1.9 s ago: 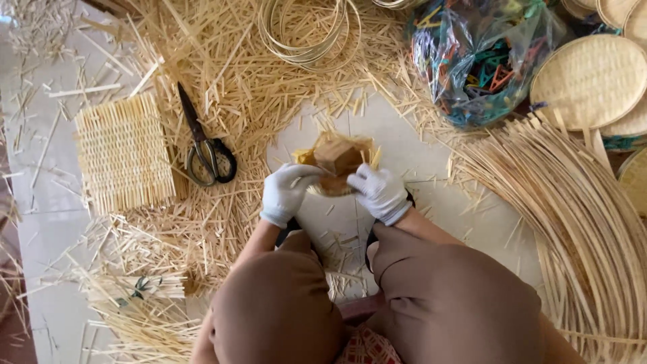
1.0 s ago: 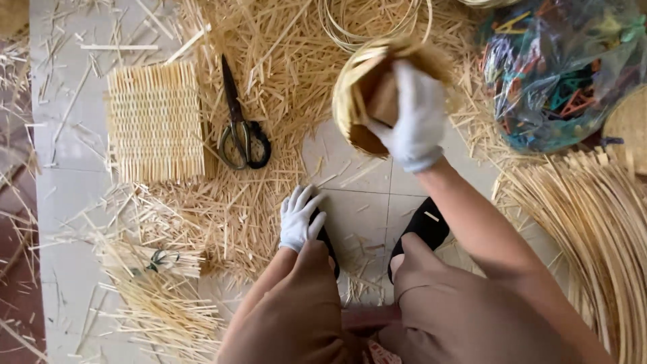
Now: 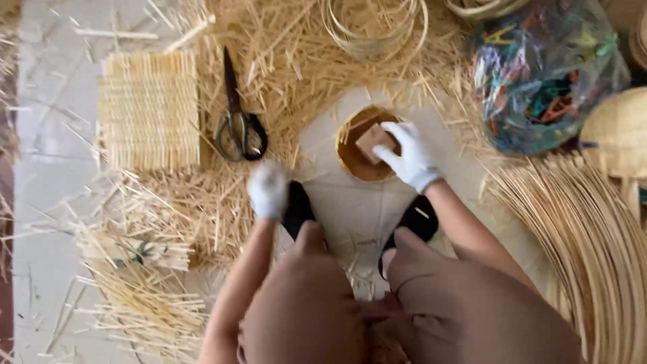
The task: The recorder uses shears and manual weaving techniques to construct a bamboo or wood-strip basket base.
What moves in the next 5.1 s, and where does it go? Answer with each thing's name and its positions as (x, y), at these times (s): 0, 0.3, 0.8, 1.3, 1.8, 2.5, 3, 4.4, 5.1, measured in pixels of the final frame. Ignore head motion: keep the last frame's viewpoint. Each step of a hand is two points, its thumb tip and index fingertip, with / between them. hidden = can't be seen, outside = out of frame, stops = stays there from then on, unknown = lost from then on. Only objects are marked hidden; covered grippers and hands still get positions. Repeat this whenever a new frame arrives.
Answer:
large black shears: (237, 114) (244, 118) (209, 153) (317, 161) (343, 162) (337, 166) (342, 164) (345, 167) (352, 165)
wooden disc mold with block handle: (372, 145) (382, 143) (385, 148) (378, 135) (375, 133) (376, 139) (384, 129) (388, 138) (389, 141)
round woven bamboo basket base: (370, 145) (381, 146) (385, 150) (382, 143) (379, 141) (384, 146) (391, 137) (398, 145) (401, 145)
left hand: (281, 174)/(278, 168) (258, 137)/(232, 135) (238, 188)/(212, 198) (294, 189)/(296, 179) (331, 190)/(329, 183) (331, 191)/(326, 188) (334, 189)/(329, 186) (342, 191)/(335, 191) (335, 201)/(340, 183)
right hand: (376, 155)/(384, 130) (435, 201)/(435, 186) (417, 176)/(407, 171) (401, 157)/(398, 132) (397, 162)/(386, 135) (394, 166)/(403, 122) (407, 154)/(411, 111) (401, 165)/(425, 105) (423, 131)/(422, 120)

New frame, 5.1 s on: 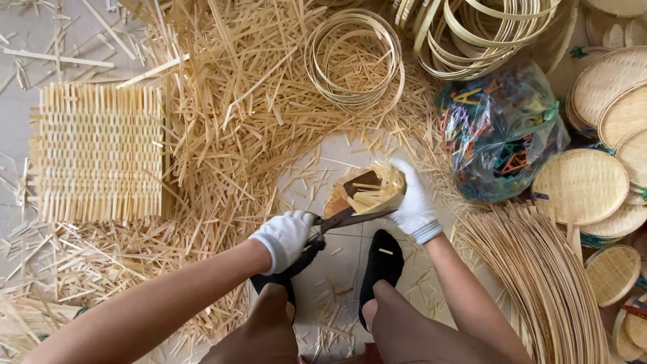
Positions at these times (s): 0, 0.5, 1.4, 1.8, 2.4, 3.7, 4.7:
large black shears: (323, 225) (309, 231) (320, 213) (314, 224) (307, 222) (315, 211) (304, 227)
wooden disc mold with block handle: (360, 190) (354, 189) (356, 178) (357, 180) (350, 179) stops
round woven bamboo basket base: (372, 197) (367, 194) (370, 189) (367, 191) (361, 190) (363, 184) (357, 193)
left hand: (295, 246)/(302, 225) (300, 241)/(289, 239) (301, 230)/(302, 207) (304, 233)/(294, 227) (289, 222)/(288, 213) (295, 219)/(297, 210) (297, 229)/(288, 232)
right hand: (394, 183)/(391, 166) (378, 202)/(397, 158) (380, 194)/(388, 172) (378, 194)/(388, 172) (362, 201)/(374, 165) (361, 191)/(384, 157) (364, 203)/(379, 175)

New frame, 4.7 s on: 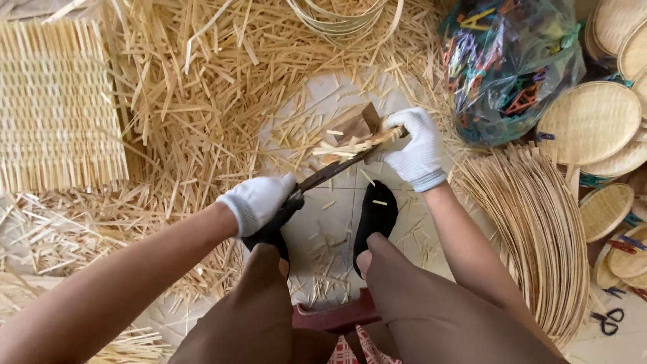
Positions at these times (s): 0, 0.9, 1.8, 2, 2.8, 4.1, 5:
large black shears: (303, 187) (311, 181) (297, 191) (259, 159) (203, 131) stops
wooden disc mold with block handle: (356, 131) (354, 140) (353, 139) (355, 135) (415, 113) (325, 174) (334, 178)
round woven bamboo basket base: (362, 147) (363, 154) (361, 153) (362, 153) (435, 119) (331, 176) (336, 185)
left hand: (296, 190)/(285, 192) (308, 196)/(294, 189) (284, 207)/(276, 200) (252, 170)/(252, 185) (278, 94)/(263, 60) (327, 129)/(323, 137) (329, 202)/(354, 182)
right hand: (370, 157)/(388, 124) (361, 162)/(384, 132) (364, 163)/(383, 129) (364, 163)/(385, 128) (441, 137)/(464, 114) (359, 141)/(351, 141) (359, 142)/(360, 144)

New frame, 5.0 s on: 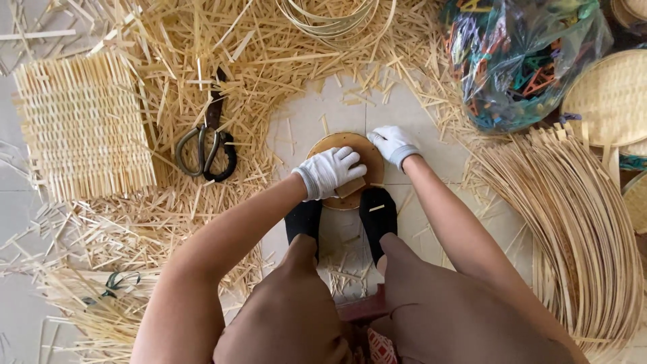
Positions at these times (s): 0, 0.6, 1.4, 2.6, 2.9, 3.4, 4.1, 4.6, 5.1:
wooden disc mold with block handle: (344, 171) (276, 97) (222, 60) stops
round woven bamboo basket base: (344, 176) (345, 166) (346, 165) (343, 162) (349, 169) (346, 160) (351, 154) (350, 158) (348, 159)
left hand: (339, 192)/(361, 172) (286, 100)/(271, 87) (324, 138)/(321, 131) (322, 122)/(321, 122) (330, 135)/(328, 131) (319, 127)/(315, 125) (312, 142)/(308, 135) stops
right hand: (369, 135)/(372, 137) (370, 134)/(370, 132) (339, 128)/(342, 126) (376, 139)/(380, 136) (351, 131)/(353, 128) (356, 133)/(362, 133) (411, 140)/(415, 130) (518, 192)/(537, 185) (511, 173)/(515, 172)

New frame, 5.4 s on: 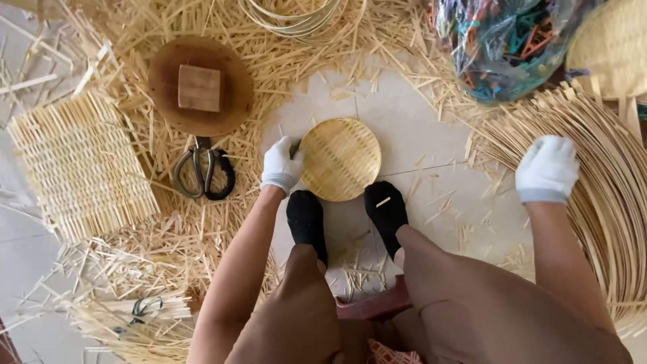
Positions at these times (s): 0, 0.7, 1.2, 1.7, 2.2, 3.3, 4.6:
round woven bamboo basket base: (340, 159) (341, 169) (342, 173) (341, 173) (342, 173) (342, 172) (349, 160)
long thin bamboo strip: hidden (329, 135) (332, 135) (334, 132) (371, 145) (337, 133) (341, 122)
small red clip: hidden hidden hidden hidden hidden (342, 131) (313, 194)
left hand: (302, 149)/(298, 144) (307, 153)/(306, 147) (320, 147)/(316, 142) (321, 143)/(317, 138) (322, 143)/(322, 139) (325, 144)/(324, 137) (317, 153)/(313, 151)
right hand: (532, 145)/(540, 146) (351, 129)/(352, 129) (348, 137)/(349, 135) (345, 135)/(347, 134) (522, 46)/(520, 34) (339, 141)/(341, 127) (368, 127)/(365, 114)

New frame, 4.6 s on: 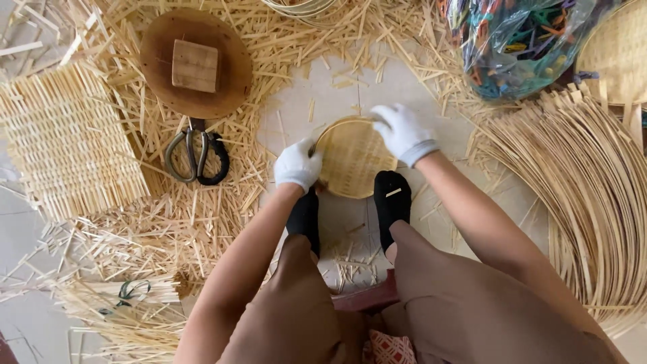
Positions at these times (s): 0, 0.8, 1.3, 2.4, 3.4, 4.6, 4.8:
round woven bamboo basket base: (354, 158) (346, 169) (349, 164) (352, 144) (344, 165) (343, 170) (343, 170)
long thin bamboo strip: (348, 118) (338, 130) (346, 125) (352, 104) (351, 125) (336, 131) (338, 130)
left hand: (321, 149)/(316, 146) (321, 138)/(323, 133) (309, 159)/(302, 149) (331, 124)/(334, 112) (330, 134)/(337, 125) (321, 147)/(323, 129) (321, 143)/(323, 134)
right hand: (375, 124)/(373, 112) (348, 130)/(347, 126) (370, 126)/(373, 117) (375, 109)/(373, 109) (361, 131)/(368, 119) (344, 132)/(345, 131) (346, 134)/(349, 130)

